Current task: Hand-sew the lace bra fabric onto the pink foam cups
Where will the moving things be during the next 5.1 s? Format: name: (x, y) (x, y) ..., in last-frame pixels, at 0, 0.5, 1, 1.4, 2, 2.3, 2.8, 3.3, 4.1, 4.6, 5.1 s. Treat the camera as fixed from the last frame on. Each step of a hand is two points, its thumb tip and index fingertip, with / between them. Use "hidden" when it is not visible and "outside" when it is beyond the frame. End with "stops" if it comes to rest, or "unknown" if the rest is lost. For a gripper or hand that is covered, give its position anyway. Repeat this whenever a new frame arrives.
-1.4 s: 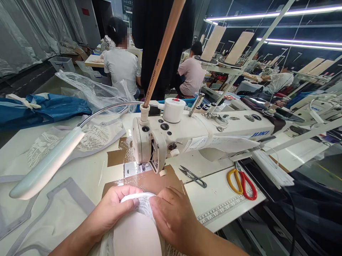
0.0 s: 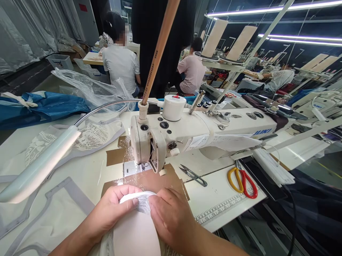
white lace bra with pink foam cups: (136, 228) (139, 232) (145, 251) outside (147, 255) (148, 255) outside (141, 255) (137, 253) (136, 252) (135, 250)
hand sewing needle with white thread: hidden hidden hidden hidden hidden hidden (151, 211) (150, 199) (145, 204) (168, 206) (205, 179)
left hand: (143, 197)/(143, 201) (139, 202)/(140, 206) (140, 228)/(142, 223) (134, 234)/(143, 237) (137, 242)/(145, 238) (138, 234)/(145, 236) (138, 222)/(149, 222) (140, 209)/(142, 218) (140, 215)/(142, 223) (143, 211)/(143, 218) (143, 214)/(145, 220)
right hand: (160, 202)/(156, 212) (159, 204)/(158, 216) (157, 232)/(154, 241) (151, 246)/(147, 253) (144, 240)/(146, 247) (152, 236)/(173, 233) (157, 216)/(155, 220) (151, 192)/(157, 198) (147, 201)/(153, 207) (174, 183)/(174, 184) (209, 170)/(208, 171)

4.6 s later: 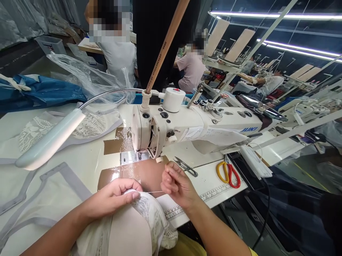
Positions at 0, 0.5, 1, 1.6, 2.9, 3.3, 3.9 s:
white lace bra with pink foam cups: (133, 226) (131, 225) (129, 225) (128, 226) (147, 223) (148, 225) (144, 223)
hand sewing needle with white thread: (163, 189) (196, 168) (210, 157) (212, 155) (156, 203) (156, 210) (162, 193)
left hand: (139, 193)/(139, 200) (139, 196)/(141, 201) (138, 196)/(138, 203) (138, 197)/(137, 203) (134, 207)/(142, 209) (127, 212)/(144, 209) (141, 200)/(150, 198)
right hand: (170, 169)/(169, 171) (201, 160)/(200, 161) (212, 157)/(210, 157) (215, 156)/(214, 155) (164, 206)/(157, 206) (164, 210)/(158, 213) (166, 191)/(164, 197)

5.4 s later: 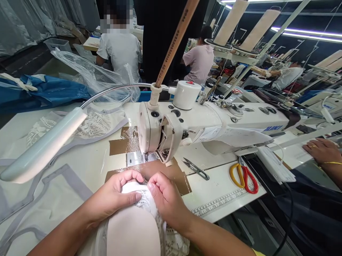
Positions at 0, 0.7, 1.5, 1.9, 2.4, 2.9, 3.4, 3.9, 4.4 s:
white lace bra with pink foam cups: (134, 223) (135, 221) (151, 239) (154, 242) (154, 246) (152, 246) (139, 248) (137, 252) (136, 251)
hand sewing needle with white thread: (147, 185) (148, 184) (169, 211) (168, 223) (165, 230) (163, 222) (156, 218) (156, 220) (158, 224)
left hand: (145, 192)/(141, 183) (144, 191)/(141, 182) (144, 226)/(145, 221) (140, 225)/(140, 230) (138, 225)/(147, 227) (148, 221)/(157, 213) (152, 217)/(152, 232) (149, 221)/(151, 233) (153, 223)/(151, 238)
right hand: (151, 184)/(152, 192) (152, 183)/(154, 191) (175, 210)/(171, 217) (179, 227)/(169, 229) (177, 236)/(168, 235) (173, 222)/(168, 228) (161, 217)/(158, 222) (162, 222)/(159, 225) (161, 228)/(162, 227)

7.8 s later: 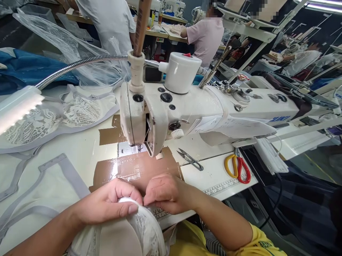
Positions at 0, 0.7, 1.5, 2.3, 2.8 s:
white lace bra with pink foam cups: (124, 232) (123, 231) (128, 225) (130, 223) (133, 223)
hand sewing needle with white thread: (144, 205) (143, 204) (144, 192) (142, 190) (137, 179)
left hand: (137, 208)/(137, 216) (138, 206)/(135, 213) (138, 200)/(139, 203) (141, 192)/(138, 200) (137, 182)/(138, 192)
right hand: (150, 204)/(146, 210) (149, 205)/(146, 209) (147, 191)/(147, 193) (148, 190)/(145, 192) (143, 185)/(142, 189)

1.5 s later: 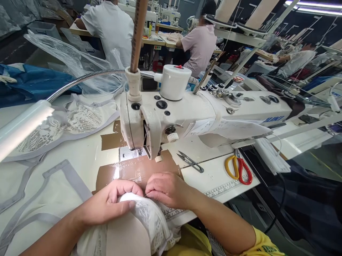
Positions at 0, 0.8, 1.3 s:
hand sewing needle with white thread: (145, 195) (143, 193) (138, 182)
left hand: (139, 203)/(140, 206) (142, 195)/(140, 203) (138, 185)/(139, 195)
right hand: (148, 194)/(148, 197) (149, 192)/(146, 195) (144, 188)/(143, 192)

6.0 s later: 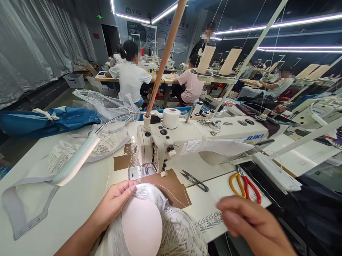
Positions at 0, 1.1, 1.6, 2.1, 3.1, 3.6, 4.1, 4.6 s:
white lace bra with pink foam cups: (143, 222) (141, 218) (140, 218) (142, 222) (151, 234) (151, 235) (152, 235) (148, 236)
hand sewing needle with white thread: (216, 206) (144, 190) (144, 190) hidden hidden hidden hidden hidden
left hand: (138, 184)/(140, 193) (137, 183)/(136, 196) (137, 183)/(139, 195) (140, 196)/(141, 198) (141, 220)/(142, 216) unknown
right hand: (216, 208)/(209, 207) (154, 192)/(149, 199) (155, 194)/(153, 202) (153, 201)/(157, 212) (151, 219)/(147, 225) (151, 223)/(145, 226) (147, 219)/(146, 225) (154, 218)/(156, 211)

